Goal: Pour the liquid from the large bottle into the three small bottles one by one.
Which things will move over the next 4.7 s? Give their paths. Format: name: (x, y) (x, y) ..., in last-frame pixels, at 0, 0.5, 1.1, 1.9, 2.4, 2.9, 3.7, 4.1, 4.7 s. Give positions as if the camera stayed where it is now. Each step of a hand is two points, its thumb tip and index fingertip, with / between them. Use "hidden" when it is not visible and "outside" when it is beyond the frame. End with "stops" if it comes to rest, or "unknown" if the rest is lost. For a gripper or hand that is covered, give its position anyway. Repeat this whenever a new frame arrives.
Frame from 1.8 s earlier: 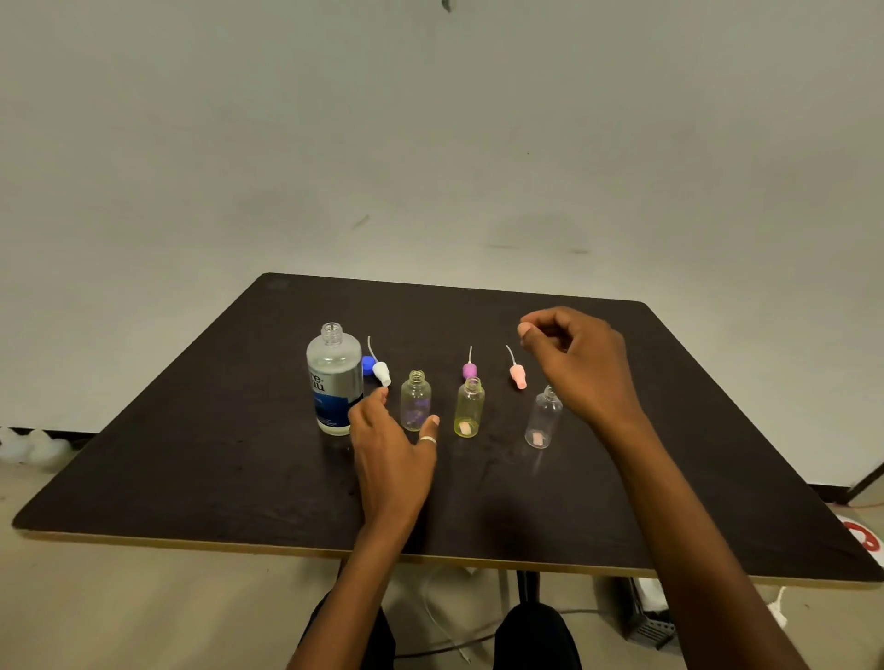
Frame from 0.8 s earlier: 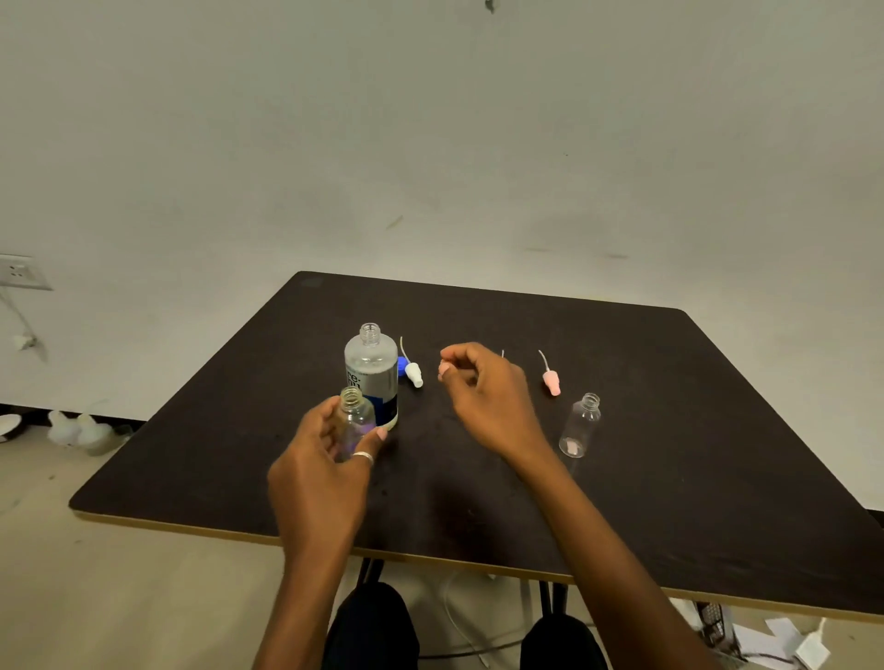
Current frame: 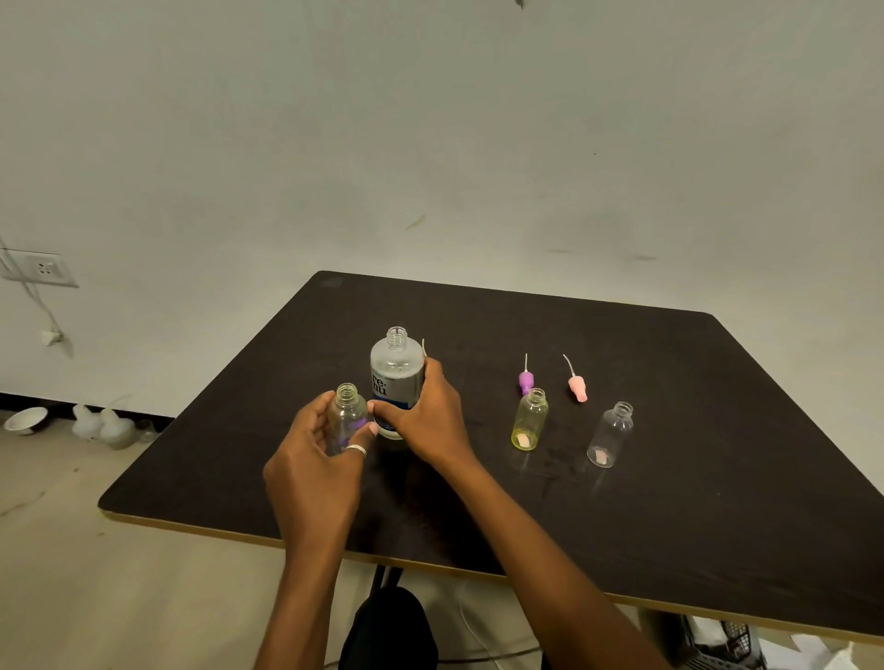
large clear bottle with blue label: (396, 381) (459, 359) (631, 340) (626, 363) (625, 358) (623, 351) stops
small bottle with purple label: (347, 419) (376, 392) (504, 319) (528, 357) (525, 359) stops
left hand: (375, 429)/(330, 391) (406, 403)/(366, 359) (537, 333)/(497, 279) (561, 381)/(520, 313) (559, 381)/(514, 314) (551, 379)/(506, 315) (551, 385)/(509, 322) stops
right hand: (368, 405)/(408, 361) (426, 378)/(466, 329) (594, 370)/(635, 298) (596, 406)/(627, 311) (605, 403)/(632, 306) (621, 402)/(633, 305) (632, 401)/(636, 309) (633, 395)/(635, 304) (631, 394)/(637, 299)

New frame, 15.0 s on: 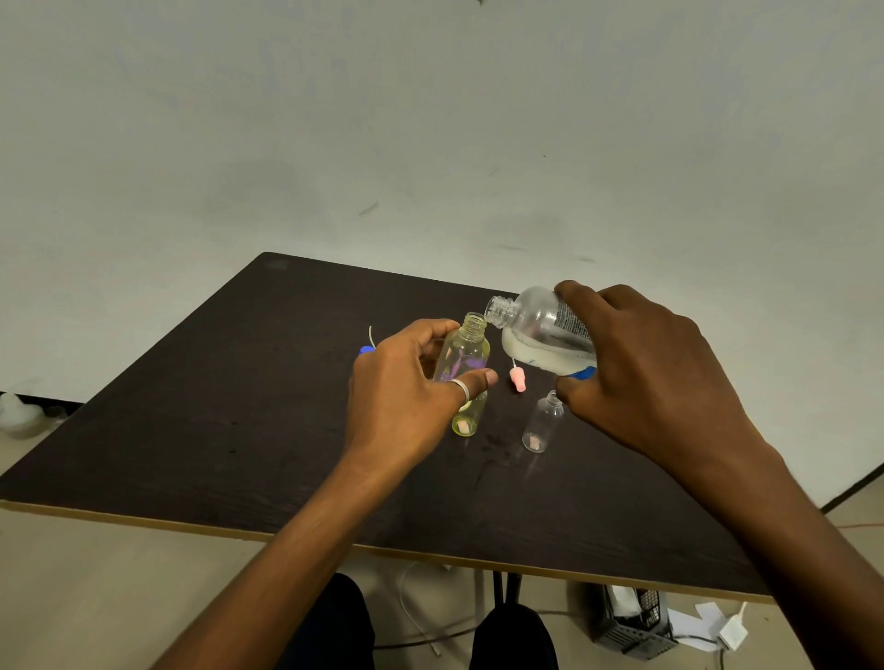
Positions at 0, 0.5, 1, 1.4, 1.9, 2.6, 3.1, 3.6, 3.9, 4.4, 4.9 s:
large clear bottle with blue label: (551, 333) (544, 356) (563, 374) (569, 376) (570, 377) (580, 379) (578, 379) (566, 384) (558, 393) (552, 374) (549, 368)
small bottle with purple label: (464, 355) (449, 349) (383, 379) (379, 400) (378, 402) (380, 405) (380, 405) hidden hidden hidden hidden
small yellowish clear bottle: (467, 420) (467, 420) (467, 420) (467, 420) (467, 420) (467, 420) (468, 399) (454, 383) (455, 382) (466, 377) (469, 372)
left hand: (493, 368)/(458, 322) (478, 362)/(450, 318) (405, 394)/(381, 357) (399, 410)/(375, 374) (402, 418)/(367, 377) (496, 406)/(457, 350) (485, 415)/(463, 389) (474, 401)/(449, 363) (476, 403)/(452, 360) (485, 399)/(466, 348) (491, 396)/(472, 341)
right hand: (556, 377)/(558, 290) (525, 394)/(548, 318) (536, 401)/(571, 327) (540, 400)/(579, 336) (538, 395)/(578, 341) (549, 395)/(588, 340) (547, 400)/(584, 342) (536, 406)/(571, 346) (529, 417)/(564, 353) (535, 414)/(566, 332) (544, 409)/(562, 324)

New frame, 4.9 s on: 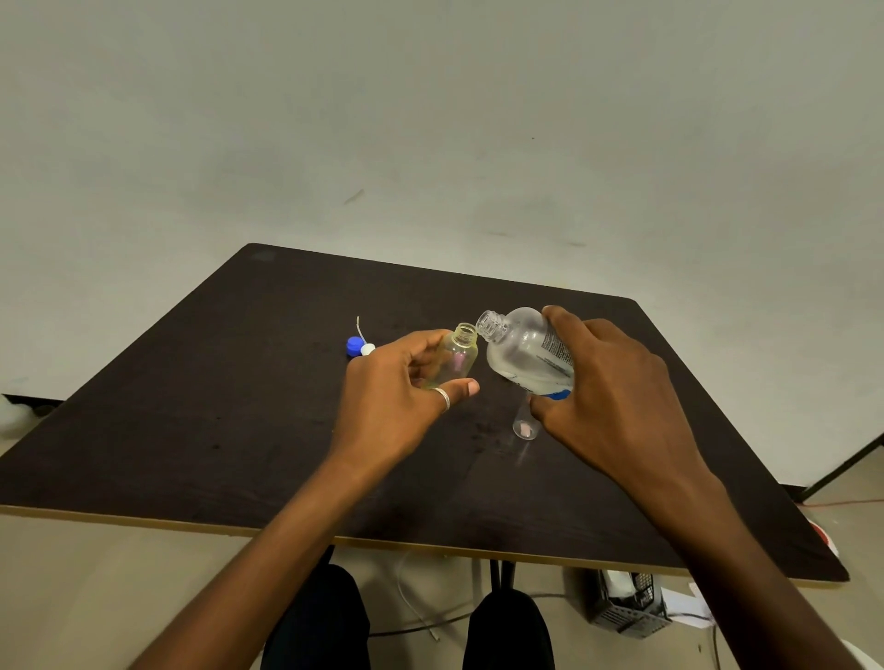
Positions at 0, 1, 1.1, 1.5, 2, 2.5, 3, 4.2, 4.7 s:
right hand: (531, 396)/(547, 308) (543, 394)/(544, 312) stops

